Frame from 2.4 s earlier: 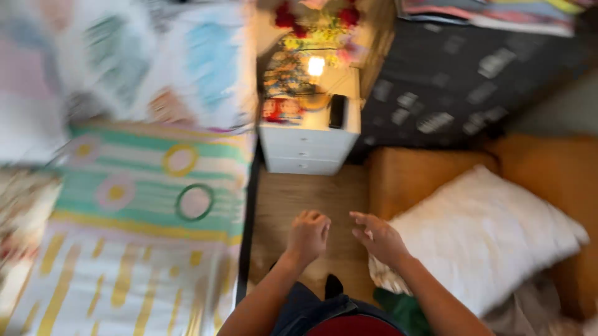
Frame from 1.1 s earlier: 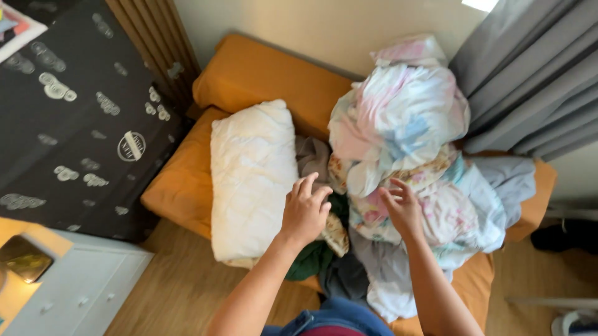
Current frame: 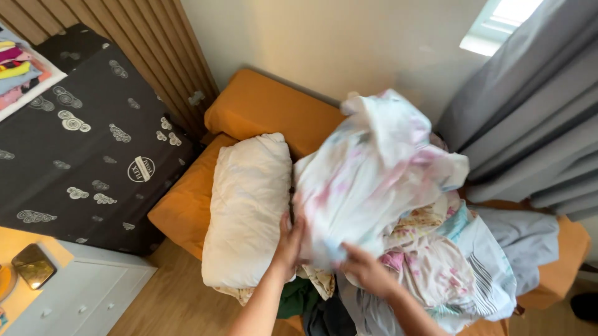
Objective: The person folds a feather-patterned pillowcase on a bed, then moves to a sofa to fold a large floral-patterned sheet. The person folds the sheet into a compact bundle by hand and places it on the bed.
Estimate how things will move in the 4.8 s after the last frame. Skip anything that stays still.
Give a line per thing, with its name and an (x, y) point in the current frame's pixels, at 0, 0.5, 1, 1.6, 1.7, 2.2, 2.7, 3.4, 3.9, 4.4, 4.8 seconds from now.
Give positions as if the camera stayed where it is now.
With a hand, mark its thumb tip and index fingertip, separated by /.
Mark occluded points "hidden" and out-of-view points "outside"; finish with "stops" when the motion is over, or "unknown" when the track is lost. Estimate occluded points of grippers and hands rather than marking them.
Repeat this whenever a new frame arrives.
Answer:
white sheet with pastel pink and blue floral print: (369, 182) (307, 261) (225, 328) outside outside outside outside outside outside outside outside
left hand: (302, 221)/(295, 215) (282, 299)/(297, 273) outside outside outside outside outside outside outside outside outside
right hand: (342, 265)/(339, 250) (345, 201)/(334, 205) (286, 234)/(264, 243) (234, 322)/(209, 320) (231, 333)/(217, 329) outside/(291, 333) outside outside outside outside outside

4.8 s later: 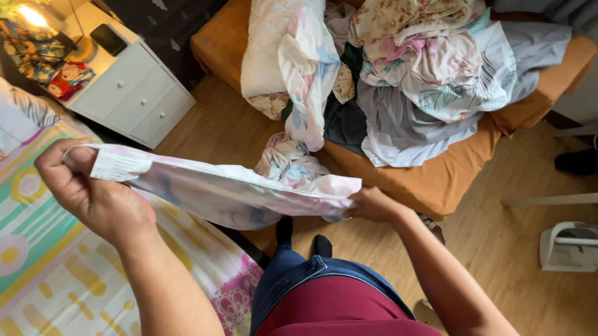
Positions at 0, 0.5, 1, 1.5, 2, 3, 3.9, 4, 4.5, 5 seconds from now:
white sheet with pastel pink and blue floral print: (271, 187) (291, 175) (304, 172) (318, 196) (305, 182) (299, 190) (305, 209) (310, 211) (331, 204) (334, 194)
left hand: (92, 150)/(95, 156) (332, 225)/(326, 211) (350, 238)/(348, 231) (305, 241)/(305, 235) (344, 242)/(343, 240) (358, 243)/(344, 230) (304, 224)/(308, 218) (278, 205)/(281, 194) (228, 184)/(232, 181) (262, 194)/(257, 178)
right hand: (345, 216)/(349, 203) (329, 233)/(322, 224) (378, 225)/(375, 222) (552, 212)/(551, 212) (346, 248)/(349, 240) (374, 237)/(376, 226) (381, 277)/(386, 270) (413, 280)/(416, 272) (499, 212)/(507, 213) (480, 186)/(489, 184)

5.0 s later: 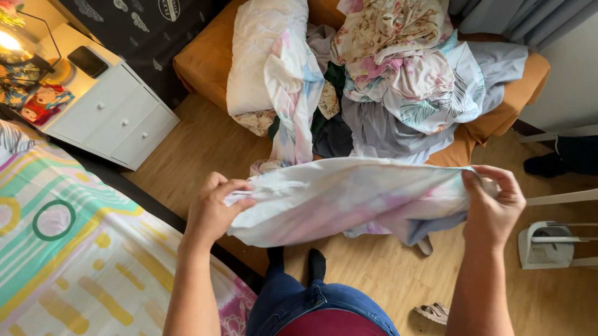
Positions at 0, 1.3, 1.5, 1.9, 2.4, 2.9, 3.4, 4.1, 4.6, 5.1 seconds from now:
white sheet with pastel pink and blue floral print: (327, 196) (290, 197) (284, 205) (285, 202) (318, 212) (291, 199) (327, 205) (305, 201) (323, 197) (292, 180)
left hand: (257, 203)/(250, 188) (342, 235)/(339, 216) (355, 233)/(350, 220) (323, 221)/(321, 214) (311, 241)/(306, 239) (337, 254)/(329, 243) (309, 235)/(306, 233) (337, 258)/(333, 238) (315, 202)/(313, 207) (325, 201)/(324, 196)
right hand: (461, 174)/(469, 170) (389, 213)/(391, 204) (375, 220)/(377, 208) (387, 204)/(390, 197) (439, 181)/(444, 172) (344, 241)/(345, 233) (430, 174)/(432, 166) (369, 205)/(367, 205) (351, 206)/(349, 193) (363, 186)/(354, 175)

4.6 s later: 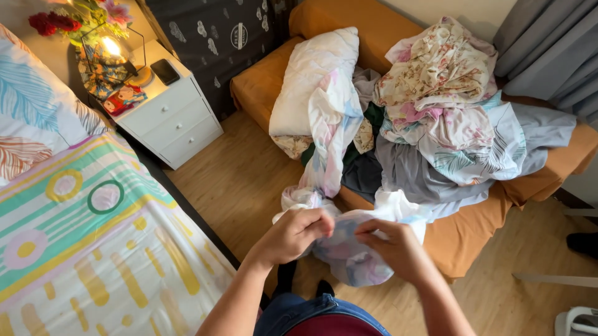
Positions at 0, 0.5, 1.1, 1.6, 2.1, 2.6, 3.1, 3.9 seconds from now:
white sheet with pastel pink and blue floral print: (336, 219) (308, 200) (300, 219) (301, 212) (315, 209) (307, 196) (331, 206) (338, 212)
left hand: (329, 222)/(325, 227) (337, 226)/(336, 220) (345, 264)/(345, 257) (353, 237)/(351, 240) (333, 254)/(334, 240) (355, 236)/(353, 236) (329, 226)/(331, 222) (306, 265)/(308, 250)
right hand: (362, 233)/(361, 221) (376, 213)/(369, 202) (347, 249)/(347, 245) (357, 247)/(362, 229) (444, 204)/(443, 203) (353, 248)/(351, 234) (439, 213)/(444, 193) (488, 201)/(487, 205)

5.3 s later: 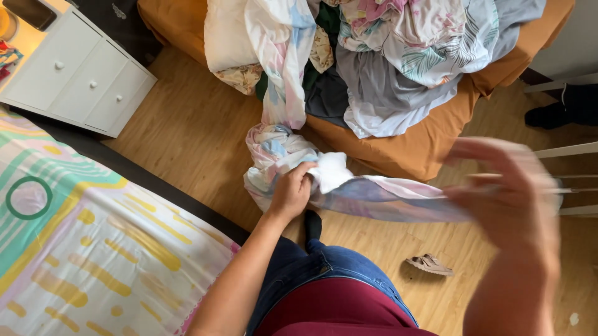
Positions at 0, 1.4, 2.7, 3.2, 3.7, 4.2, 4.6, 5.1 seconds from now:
white sheet with pastel pink and blue floral print: (294, 163) (296, 164) (332, 185) (300, 182) (317, 202) (316, 170) (296, 185) (303, 176)
left hand: (313, 178)/(321, 169) (357, 203)/(356, 195) (299, 219)/(297, 215) (339, 255)/(337, 235) (265, 263)/(264, 254) (312, 232)/(319, 217) (266, 232)/(277, 218) (309, 227)/(303, 216)
right hand: (430, 193)/(442, 148) (364, 215)/(366, 189) (502, 157)/(493, 166) (385, 239)/(400, 236) (497, 184)/(496, 182) (334, 234)/(342, 231) (359, 235)/(367, 233) (336, 233)/(335, 196)

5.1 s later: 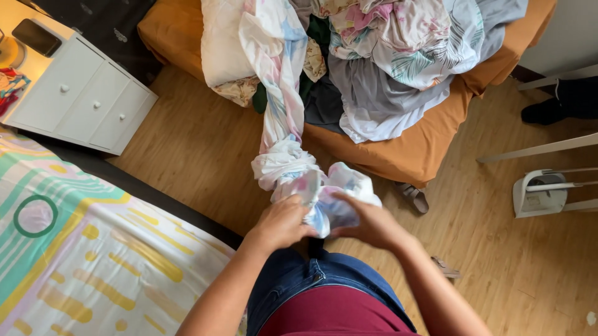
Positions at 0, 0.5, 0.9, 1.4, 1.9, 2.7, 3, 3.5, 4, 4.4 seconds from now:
white sheet with pastel pink and blue floral print: (304, 177) (302, 175) (306, 173) (246, 173) (242, 170) (274, 183) (271, 198) (281, 255) (283, 247) (256, 230)
left hand: (311, 228)/(305, 217) (300, 213)/(303, 206) (283, 188)/(294, 176) (134, 190)/(131, 193) (183, 180)/(189, 157) (349, 217)/(346, 202) (331, 236)/(333, 224) (270, 214)/(276, 214) (268, 233)/(281, 229) (288, 263)/(297, 242)
right hand: (338, 233)/(336, 196) (341, 227)/(340, 218) (334, 226)/(327, 209) (324, 206)/(324, 192) (300, 190)/(298, 172) (346, 229)/(339, 211) (381, 253)/(370, 238) outside (354, 319)/(376, 272) (305, 331)/(302, 316)

